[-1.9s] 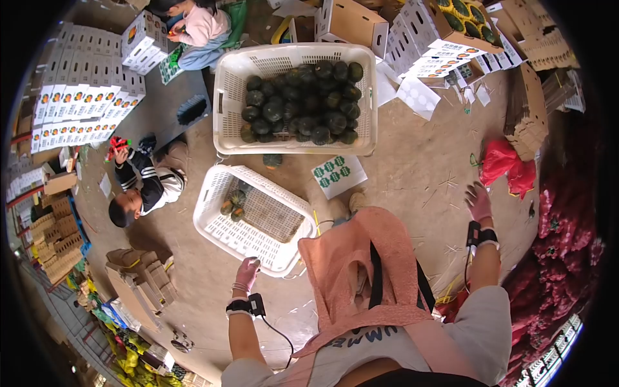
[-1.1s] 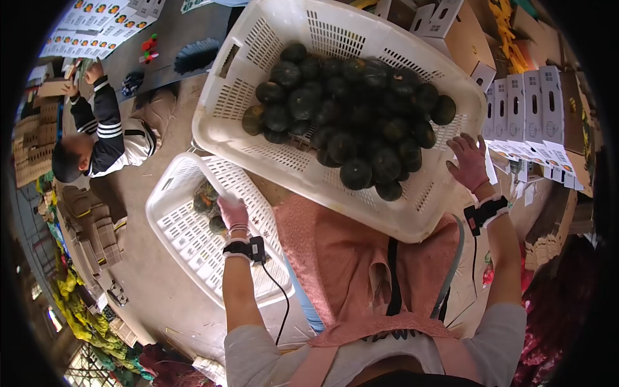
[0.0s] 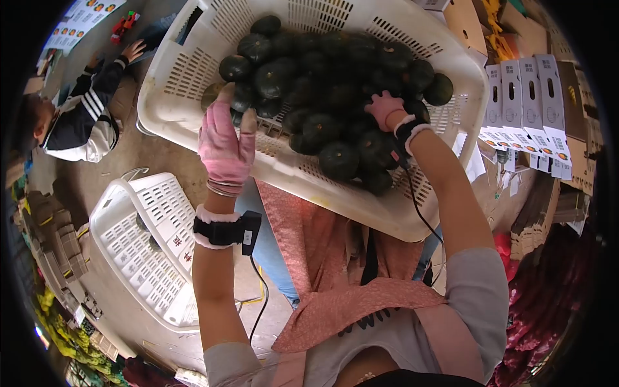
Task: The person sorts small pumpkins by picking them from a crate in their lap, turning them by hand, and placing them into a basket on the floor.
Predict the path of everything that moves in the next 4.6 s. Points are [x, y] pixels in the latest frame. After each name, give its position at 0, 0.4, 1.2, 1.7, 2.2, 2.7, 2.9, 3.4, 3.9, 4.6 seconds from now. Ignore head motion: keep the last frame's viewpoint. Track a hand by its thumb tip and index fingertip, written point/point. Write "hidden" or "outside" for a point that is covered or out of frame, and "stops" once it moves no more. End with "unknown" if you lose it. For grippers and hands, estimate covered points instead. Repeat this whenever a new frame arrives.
large white plastic crate: [314, 108] [314, 108] [314, 108] [314, 108] [278, 107] [311, 112] [327, 118] [300, 107] [258, 79] [288, 76]
dark green pumpkin: hidden [378, 86] [245, 193] [274, 304] outside hidden hidden hidden hidden hidden
green pumpkin with a yellow patch: [276, 78] [276, 78] [276, 78] [276, 78] [276, 78] [276, 78] [276, 78] [276, 78] [272, 81] [263, 59]
left hand: [256, 110]/[231, 86] [251, 109]/[236, 94] [197, 207]/[229, 153] [256, 313]/[260, 298] outside [205, 340]/[202, 328] [169, 289]/[165, 272] [189, 103]/[176, 85] [194, 106]/[186, 95] [197, 108]/[188, 98]
right hand: [385, 123]/[370, 109] [376, 118]/[366, 99] [260, 200]/[211, 164] [390, 172]/[370, 146] [388, 165]/[388, 145] [408, 158]/[413, 147] [429, 167]/[436, 161] [430, 161]/[435, 149] [277, 102]/[262, 69] [290, 29]/[252, 41]

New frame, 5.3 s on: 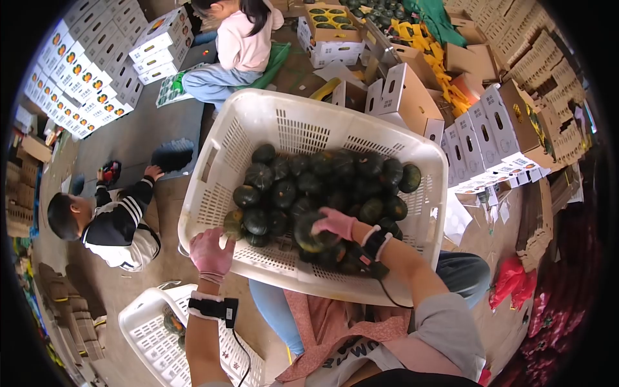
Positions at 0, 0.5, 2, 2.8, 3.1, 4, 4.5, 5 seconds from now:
large white plastic crate: [314, 193] [297, 208] [291, 206] [279, 215] [286, 215] [298, 203] [294, 211] [290, 208]
dark green striped pumpkin: hidden [296, 187] [296, 187] [303, 188] [303, 185] [314, 233] hidden hidden
right hand: [314, 231]/[311, 219] [414, 11]/[404, 10] [332, 37]/[329, 9] [317, 195]/[304, 187] [313, 183]/[309, 169] [339, 208]/[306, 221] [339, 61]/[330, 51] [297, 196]/[312, 186]

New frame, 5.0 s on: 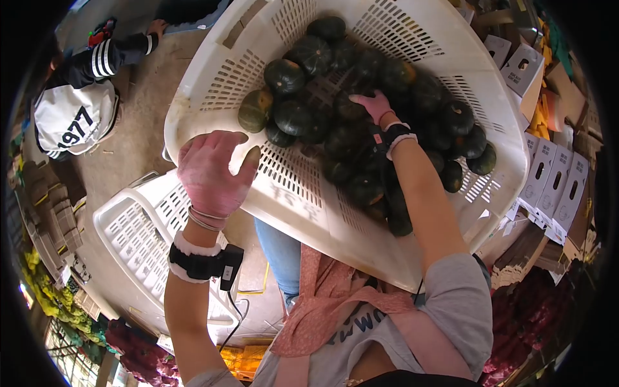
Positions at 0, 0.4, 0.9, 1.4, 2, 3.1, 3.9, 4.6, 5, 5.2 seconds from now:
large white plastic crate: [355, 129] [352, 125] [362, 140] [372, 149] [372, 149] [372, 149] [370, 132] [372, 130] stops
grey-green ribbed pumpkin: [352, 104] [344, 105] [348, 195] [352, 302] [353, 278] [357, 234] [358, 206] [373, 223] [519, 107] hidden
right hand: [351, 97]/[370, 91] [349, 96]/[354, 87] [398, 200]/[391, 143] [352, 312]/[414, 328] [349, 315]/[400, 217] [378, 241]/[364, 214] [383, 192]/[360, 179] [387, 223]/[371, 201] [541, 118]/[529, 93] unknown

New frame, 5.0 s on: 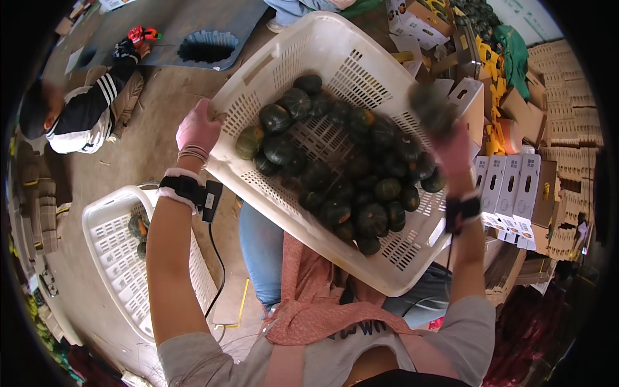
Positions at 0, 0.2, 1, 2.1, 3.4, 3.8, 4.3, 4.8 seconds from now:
large white plastic crate: [339, 153] [337, 151] [319, 139] [324, 153] [330, 154] stops
dark green pumpkin: hidden hidden [309, 123] [397, 90] hidden hidden hidden hidden
dark green ribbed pumpkin: [280, 149] [280, 149] [280, 149] [280, 149] [299, 166] [169, 234] [142, 250] [130, 259]
left hand: [219, 115]/[210, 103] [219, 117]/[210, 105] [222, 117]/[210, 105] [221, 117]/[211, 104] [284, 174]/[284, 147] [157, 243]/[156, 226] [139, 260]/[138, 249] [131, 260]/[124, 267]
right hand: [454, 112]/[446, 101] [486, 48]/[474, 30] [311, 126]/[310, 113] [419, 99]/[412, 86] [325, 148]/[301, 139] [268, 215]/[268, 208] [301, 201]/[295, 189] [302, 208]/[295, 197]

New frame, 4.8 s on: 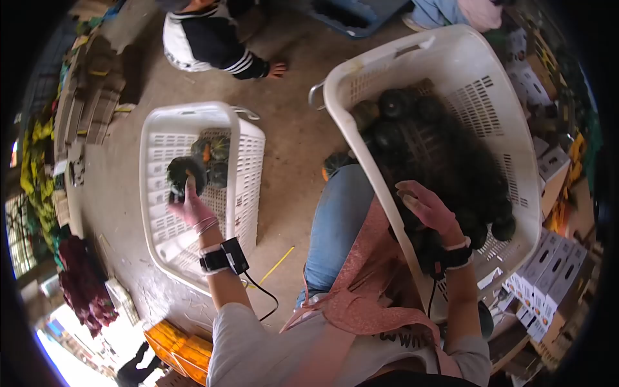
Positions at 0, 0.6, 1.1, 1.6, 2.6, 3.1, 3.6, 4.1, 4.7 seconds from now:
large white plastic crate: [435, 164] [433, 151] [447, 167] [474, 173] [442, 132] [443, 117] [467, 121] [470, 129] [464, 111]
yellowish green pumpkin: [364, 115] [365, 114] [459, 191] [285, 177] hidden hidden hidden hidden hidden
left hand: [189, 177]/[175, 182] [361, 70]/[357, 53] [358, 71]/[357, 52] [277, 180]/[284, 152] [364, 73]/[356, 57] [363, 73]/[356, 58] [364, 75]/[355, 62] [363, 74]/[355, 61] [365, 75]/[360, 62]
right hand: [404, 199]/[399, 186] [368, 122]/[366, 104] [496, 185]/[463, 151] [363, 279]/[348, 255] [405, 121]/[413, 119] [378, 117]/[392, 119] [378, 130]/[390, 111] [560, 87]/[565, 78] [398, 114]/[404, 89]

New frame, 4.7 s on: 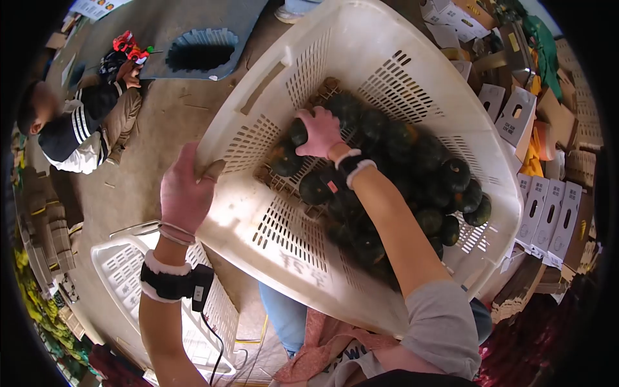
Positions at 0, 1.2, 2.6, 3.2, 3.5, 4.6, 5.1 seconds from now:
large white plastic crate: [363, 166] [428, 283] [375, 227] [420, 255] [415, 242] [400, 156] [418, 203]
dark green pumpkin with an orange spot: [306, 131] [471, 324] hidden hidden hidden hidden hidden
dark green pumpkin: [315, 188] [315, 188] [314, 189] [356, 207] [353, 207] hidden hidden
dark green ribbed pumpkin: [342, 107] [342, 107] [342, 107] [342, 107] [342, 107] [330, 100] [349, 187]
left hand: [219, 162]/[207, 147] [213, 156]/[199, 136] [220, 155]/[203, 142] [217, 158]/[202, 141] [217, 157]/[202, 142] [214, 160]/[200, 145] [218, 159]/[201, 148]
right hand: [303, 147]/[299, 113] [517, 321]/[501, 270] [313, 203]/[300, 178] [364, 213]/[365, 192] [418, 160]/[436, 144] [322, 97]/[340, 103] [355, 190]/[349, 163]

